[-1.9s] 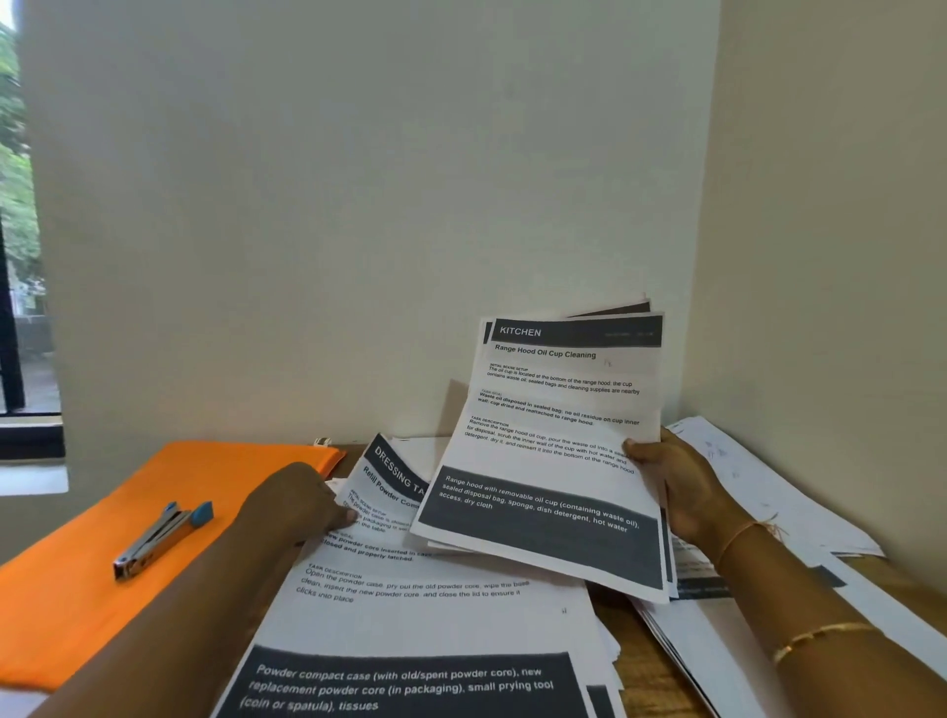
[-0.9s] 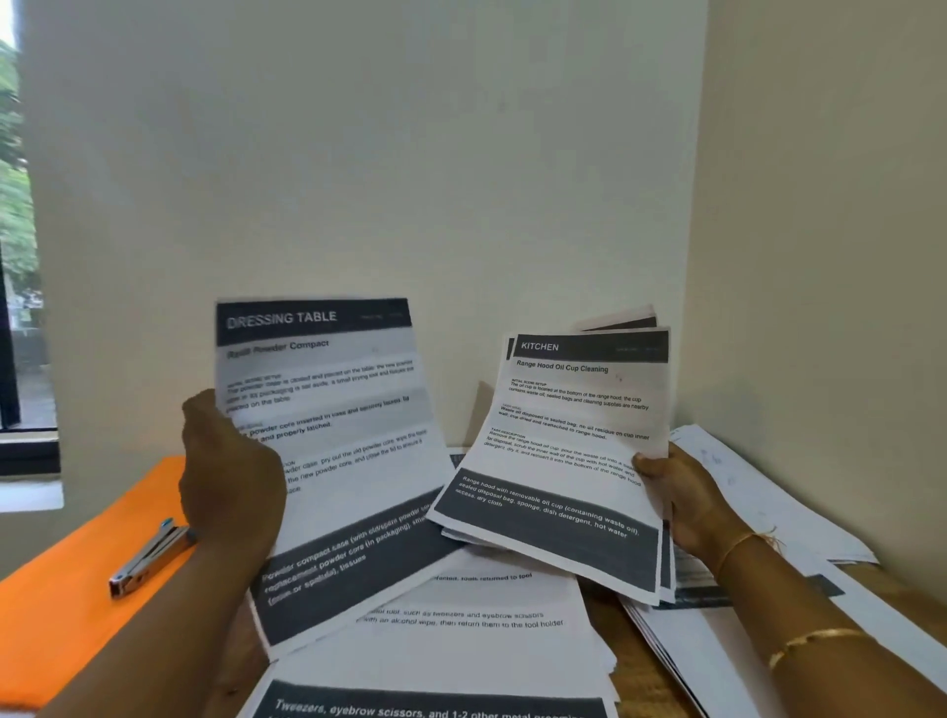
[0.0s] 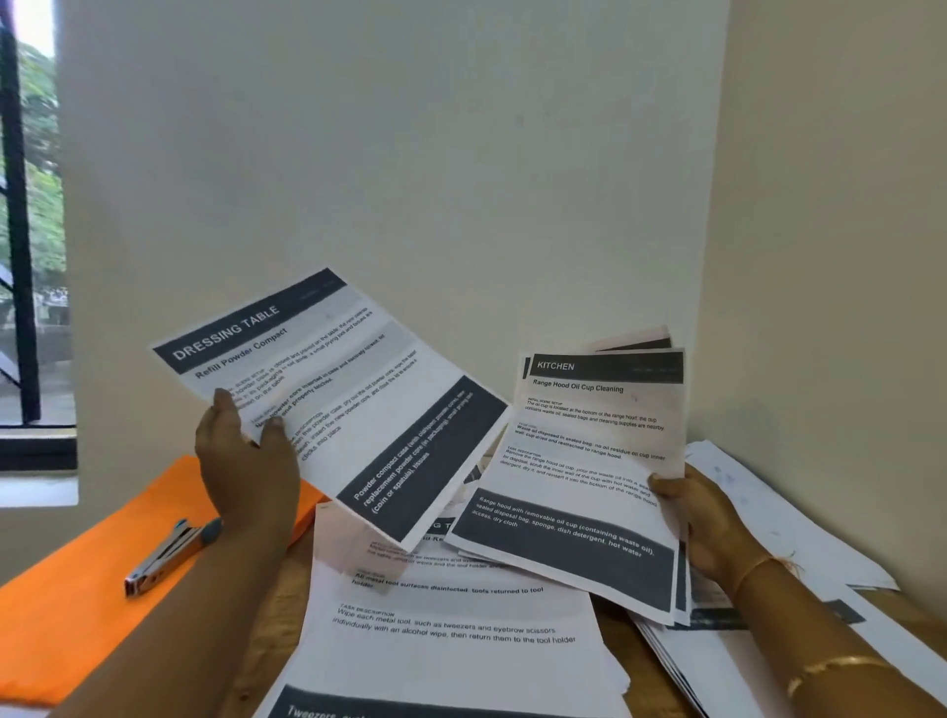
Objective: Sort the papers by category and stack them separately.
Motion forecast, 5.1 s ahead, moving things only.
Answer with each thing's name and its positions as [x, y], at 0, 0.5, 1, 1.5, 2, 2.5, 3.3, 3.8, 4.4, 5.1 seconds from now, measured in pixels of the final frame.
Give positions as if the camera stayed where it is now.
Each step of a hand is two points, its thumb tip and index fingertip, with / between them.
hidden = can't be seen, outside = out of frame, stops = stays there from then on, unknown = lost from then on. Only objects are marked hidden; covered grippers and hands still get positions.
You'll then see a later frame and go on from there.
bunch of sheets with Kitchen heading: [584, 474] [598, 476] [606, 494] [583, 454] [615, 470] [627, 464] [594, 486] hidden hidden hidden
Dressing Table powder compact sheet: [333, 400] [454, 485] [471, 496] [489, 506] [608, 445] [620, 442] [587, 463] hidden hidden hidden
Dressing Table metal tools sheet: [444, 614] [444, 614] [444, 614] [444, 614] [454, 623] [430, 599] [447, 519] [470, 525] [606, 440] [639, 437]
Living Room wall decorations sheet: hidden hidden hidden hidden hidden [577, 670] hidden hidden [456, 619] [457, 614]
left hand: [270, 414]/[216, 388] [364, 442]/[350, 392] [382, 454]/[373, 399] [402, 456]/[383, 407] [403, 568]/[365, 525] [368, 504]/[337, 512] [350, 422]/[343, 444] [362, 440]/[350, 431] [411, 534]/[377, 506] [401, 560]/[390, 539]
right hand: [646, 484]/[639, 465] [627, 484]/[618, 463] [581, 480]/[558, 460] [556, 489]/[541, 473] [653, 473]/[650, 457] [663, 470]/[666, 454] [597, 467]/[584, 454] [565, 439]/[510, 455] [641, 462]/[628, 446] [666, 466]/[658, 454]

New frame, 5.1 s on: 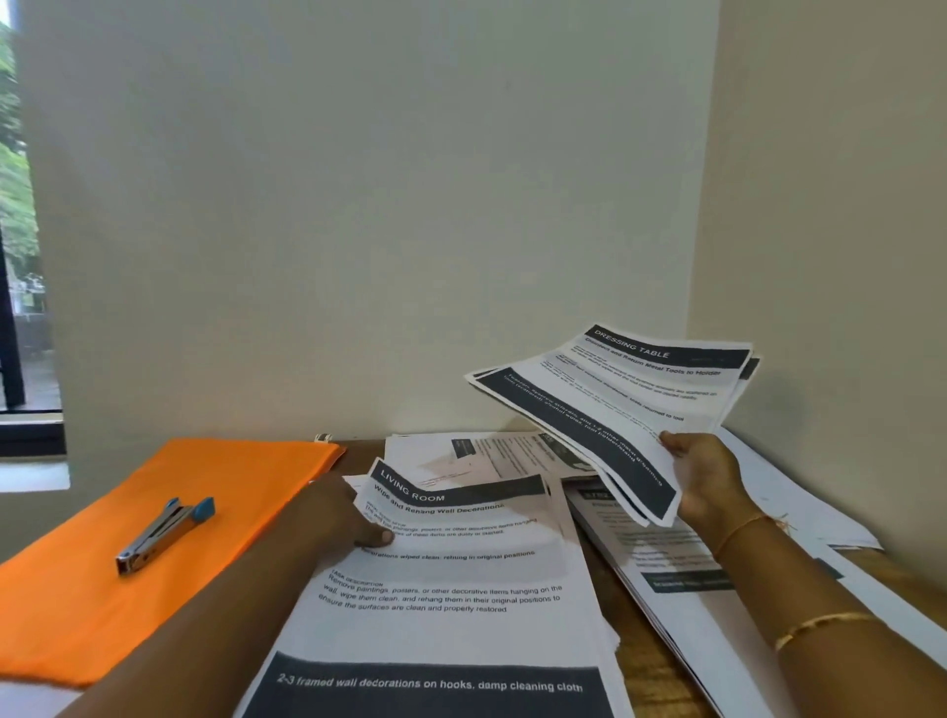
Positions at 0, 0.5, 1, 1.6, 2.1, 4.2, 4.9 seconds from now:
Dressing Table metal tools sheet: [629, 407] [652, 405] [672, 407] [563, 416] hidden hidden hidden
Living Room wall decorations sheet: [451, 585] [426, 562] [426, 501] [448, 497] [462, 508] [746, 561] [749, 564]
left hand: [394, 534]/[382, 513] [376, 480]/[363, 497] [351, 399]/[350, 430] [355, 413]/[356, 414] [356, 435]/[351, 429] [390, 505]/[366, 479] [390, 510]/[368, 486]
right hand: [656, 437]/[649, 425] [675, 443]/[670, 432] [690, 441]/[701, 424] [549, 459]/[528, 445] [541, 457]/[510, 466] [805, 505]/[830, 514] [580, 458]/[576, 443]

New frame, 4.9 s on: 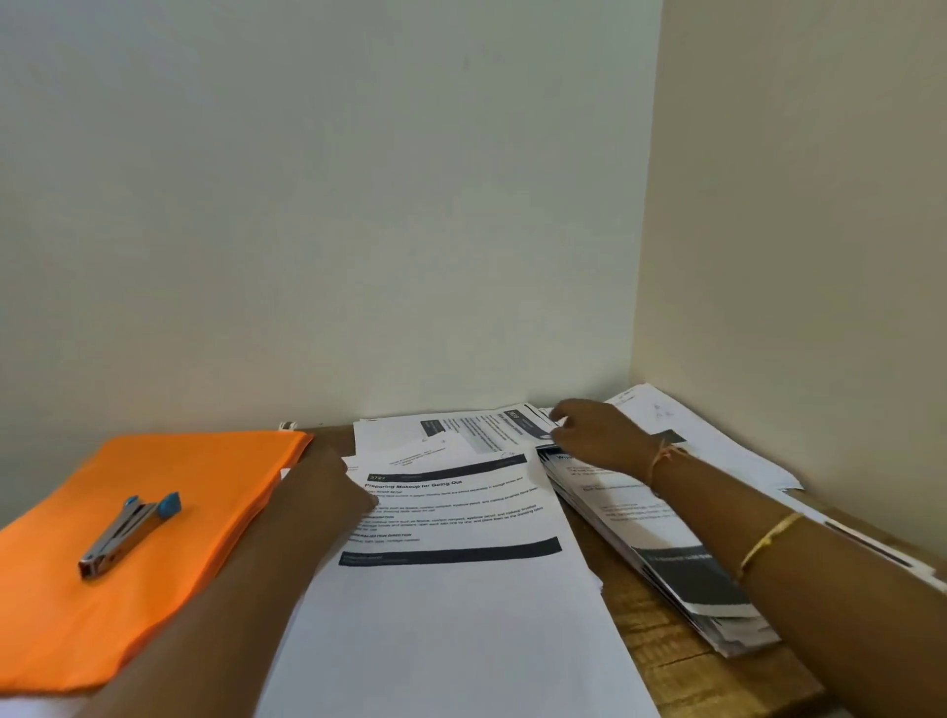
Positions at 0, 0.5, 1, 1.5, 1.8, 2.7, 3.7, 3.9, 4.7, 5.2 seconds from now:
Preparing Makeup sheet: [451, 563] [446, 560] [422, 517] [427, 488] [470, 456] [582, 396] [530, 437] [554, 469] hidden hidden
2644 charging station sheet: hidden hidden hidden hidden [414, 627] [415, 543] [422, 480] [432, 482] [571, 389] [582, 393]
left hand: [375, 489]/[351, 467] [380, 493]/[351, 461] [354, 412]/[349, 426] [348, 393]/[339, 398] [324, 408]/[336, 432] [346, 458]/[334, 471] [320, 400]/[325, 410] [330, 405]/[331, 410] [367, 468]/[332, 451] [372, 509]/[337, 480]
right hand: [554, 428]/[548, 415] [507, 456]/[508, 412] [512, 422]/[526, 404] [505, 412]/[500, 408] [548, 405]/[540, 410] [654, 413]/[650, 404] [555, 427]/[539, 417] [525, 439]/[501, 429] [600, 421]/[601, 404] [611, 420]/[617, 410]

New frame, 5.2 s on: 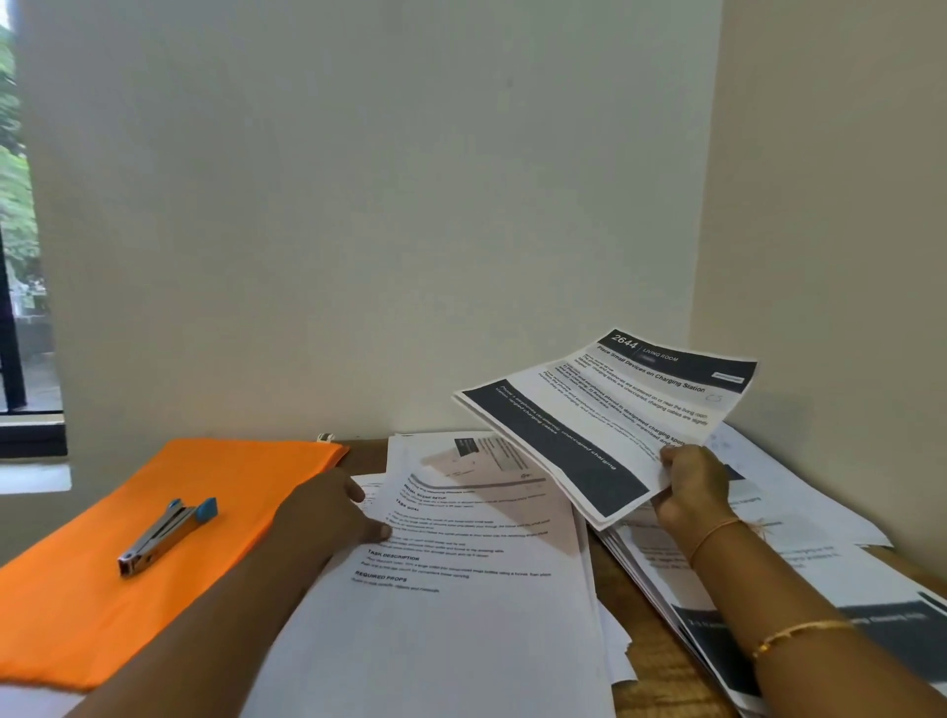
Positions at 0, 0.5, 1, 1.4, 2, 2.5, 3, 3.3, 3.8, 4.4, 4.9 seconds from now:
2644 charging station sheet: [621, 419] [654, 416] [669, 419] [576, 448] [552, 395] hidden hidden hidden hidden hidden hidden
text sheet with thin grey header: [451, 592] [416, 544] [416, 514] [440, 514] [457, 499] [620, 400] [639, 405] [660, 414] [663, 416] hidden hidden
sheet with printed table: hidden [576, 619] [576, 619] [576, 619] [576, 619] [576, 619] [464, 590] [449, 538] [446, 500] [470, 501] [479, 485]
left hand: [391, 530]/[360, 497] [351, 429]/[345, 448] [330, 405]/[326, 414] [347, 419]/[352, 424] [350, 424]/[349, 426] [382, 472]/[371, 482] [411, 542]/[380, 500] [373, 443]/[366, 461] [342, 409]/[342, 430] [364, 436]/[361, 438] [359, 432]/[357, 441]
right hand: [653, 451]/[660, 440] [701, 456]/[706, 433] [713, 460]/[716, 436] [581, 456]/[569, 436] [528, 445]/[505, 441] [649, 455]/[640, 440] [660, 458]/[662, 444] [692, 463]/[697, 451] [677, 458]/[669, 449] [553, 459]/[527, 460] [556, 475]/[538, 461]

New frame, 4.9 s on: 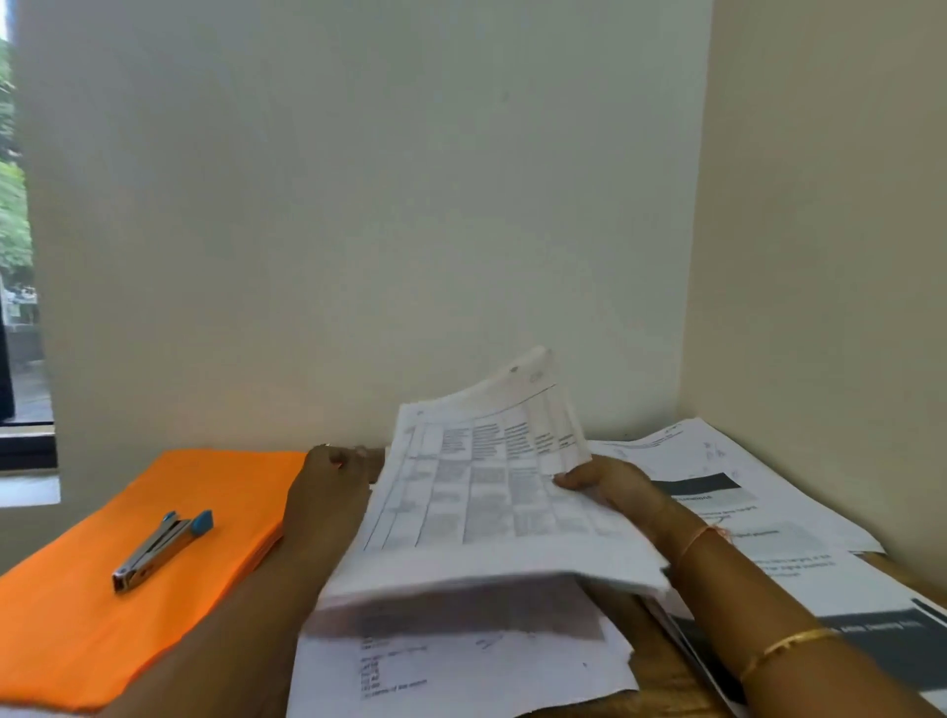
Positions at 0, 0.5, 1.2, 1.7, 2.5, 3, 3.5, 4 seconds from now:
sheet with printed table: [481, 496] [562, 439] [462, 450] [460, 457] hidden hidden hidden hidden
stack of math worksheets: [466, 651] [466, 651] [405, 592] [392, 603] [396, 563] [435, 550] [430, 397] [447, 408]
math sheet with handwritten notes: [466, 651] [466, 651] [405, 592] [392, 603] [396, 563] [435, 550] [430, 397] [447, 408]
left hand: [357, 442]/[355, 451] [388, 521]/[336, 476] [364, 511]/[324, 448] [344, 488]/[344, 496] [318, 472]/[319, 457] [376, 468]/[379, 455] [367, 380]/[341, 345] [385, 402]/[364, 369]
right hand: [555, 485]/[536, 471] [606, 466]/[595, 448] [498, 441]/[481, 444] [527, 466]/[528, 455] [503, 432]/[487, 469] [545, 501]/[523, 475] [543, 380]/[540, 348] [537, 407]/[533, 389]

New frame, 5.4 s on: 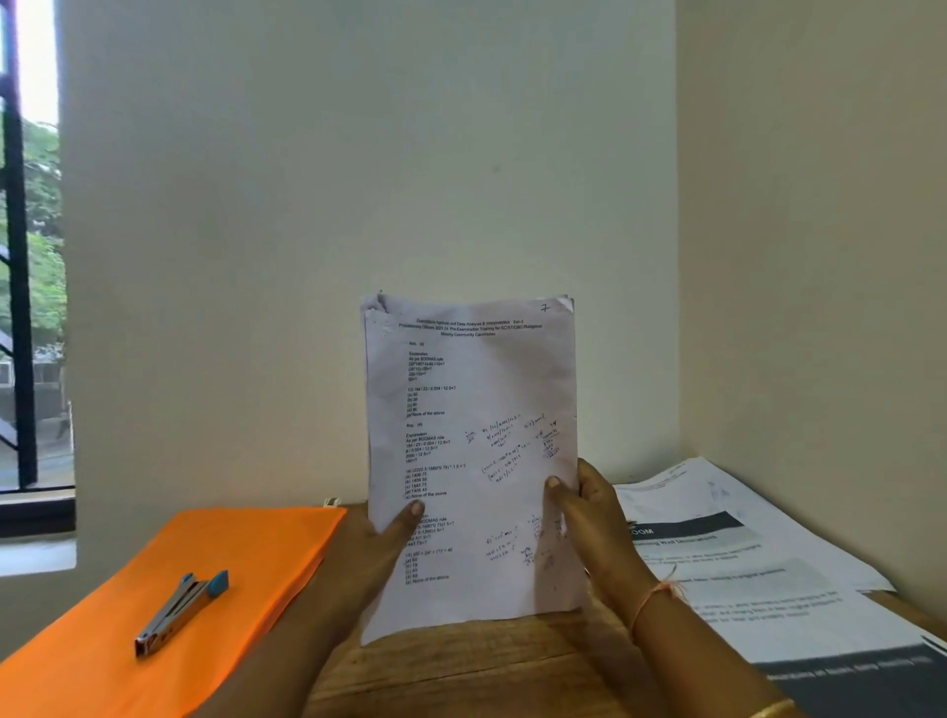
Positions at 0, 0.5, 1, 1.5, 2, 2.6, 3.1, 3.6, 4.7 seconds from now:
stack of math worksheets: [473, 466] [476, 469] [450, 552] [459, 577] [459, 570] [454, 562] [416, 566] [382, 539] [443, 533]
math sheet with handwritten notes: [473, 466] [476, 469] [450, 552] [459, 577] [465, 565] [464, 557] [494, 549] [534, 534] [574, 664]
left hand: [423, 496]/[425, 498] [424, 509]/[435, 509] [399, 523]/[413, 508] [406, 546]/[411, 524] [384, 513]/[400, 513] [386, 514]/[391, 507] [384, 495]/[388, 502] [335, 486]/[345, 485] [374, 492]/[378, 495]
right hand: [551, 478]/[539, 464] [554, 486]/[537, 467] [537, 531]/[529, 524] [538, 535]/[545, 543] [550, 522]/[541, 543] [548, 491]/[546, 507] [564, 504]/[555, 526] [608, 517]/[610, 506] [579, 531]/[592, 530]

